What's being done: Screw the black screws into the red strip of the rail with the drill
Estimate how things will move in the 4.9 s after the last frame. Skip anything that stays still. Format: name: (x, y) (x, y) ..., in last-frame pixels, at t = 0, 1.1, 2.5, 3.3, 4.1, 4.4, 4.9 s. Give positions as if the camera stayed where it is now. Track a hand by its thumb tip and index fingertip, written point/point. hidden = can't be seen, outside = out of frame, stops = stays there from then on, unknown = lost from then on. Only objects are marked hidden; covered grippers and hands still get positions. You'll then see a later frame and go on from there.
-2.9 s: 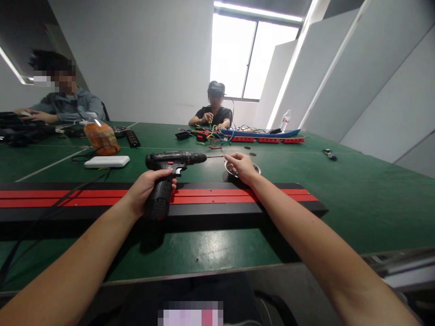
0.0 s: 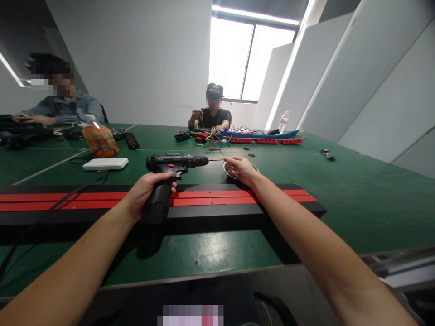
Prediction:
black cordless drill: (167, 172) (168, 172) (167, 172) (167, 172) (166, 173) (162, 165) (153, 151)
small black screw: (224, 159) (226, 160) (224, 161) (223, 161) (223, 162) (223, 162) (211, 192)
left hand: (173, 177)/(176, 179) (174, 177)/(176, 180) (174, 177)/(176, 180) (174, 177)/(176, 179) (174, 176)/(176, 181) (169, 169)/(168, 175) (153, 162)/(143, 156)

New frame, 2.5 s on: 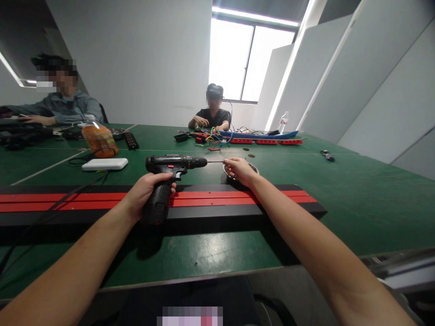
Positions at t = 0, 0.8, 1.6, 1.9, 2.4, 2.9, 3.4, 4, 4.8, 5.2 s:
black cordless drill: (167, 173) (167, 173) (166, 174) (161, 165) (153, 151) (178, 140) (202, 130) (209, 128) (205, 128) (195, 141)
small black screw: (224, 162) (223, 162) (223, 163) (222, 163) (211, 193) (211, 193) (212, 193) (212, 195) (212, 196) hidden
left hand: (174, 177)/(175, 181) (174, 178)/(175, 180) (174, 177)/(175, 182) (169, 170)/(168, 176) (153, 163)/(143, 157) unknown
right hand: (222, 161)/(225, 165) (223, 161)/(226, 166) (223, 161)/(226, 166) (223, 159)/(226, 164) (223, 160)/(225, 164) (223, 160)/(225, 165) (223, 161)/(225, 165) (222, 160)/(225, 165) (236, 160)/(236, 163) (241, 171)/(245, 169)

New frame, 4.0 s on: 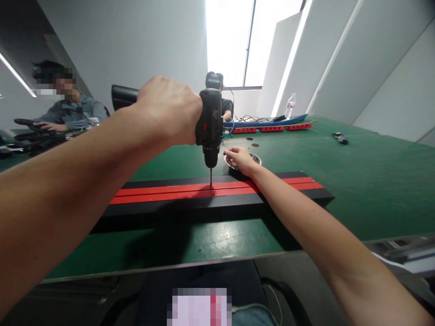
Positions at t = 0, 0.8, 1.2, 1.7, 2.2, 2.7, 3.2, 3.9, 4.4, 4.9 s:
black cordless drill: (202, 120) (200, 120) (191, 134) (183, 149) (175, 162) stops
right hand: (223, 152)/(226, 156) (237, 151)/(238, 153) (243, 161)/(248, 159) (237, 168)/(238, 164) (238, 159)/(239, 162) (228, 154)/(228, 156) (230, 151)/(228, 157) (229, 151)/(229, 157) stops

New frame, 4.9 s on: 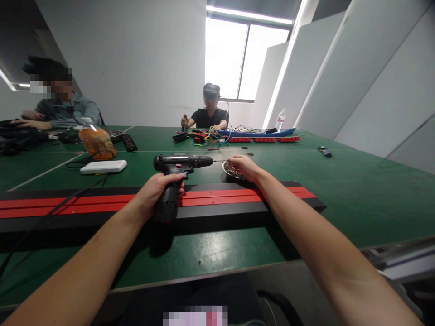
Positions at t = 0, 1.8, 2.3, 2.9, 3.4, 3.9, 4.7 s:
black cordless drill: (175, 171) (213, 131) (201, 132) (158, 144) (182, 168) (178, 169) (177, 170)
small black screw: (228, 160) (216, 203) (215, 205) hidden hidden hidden hidden
left hand: (185, 177)/(183, 182) (212, 138)/(195, 142) (198, 146)/(183, 139) (172, 159)/(162, 162) (191, 173)/(190, 180) stops
right hand: (228, 160)/(230, 164) (233, 163)/(233, 166) (236, 164)/(237, 167) (230, 175)/(237, 172) (237, 176)/(237, 174) (231, 157)/(231, 160) (229, 158)/(228, 160)

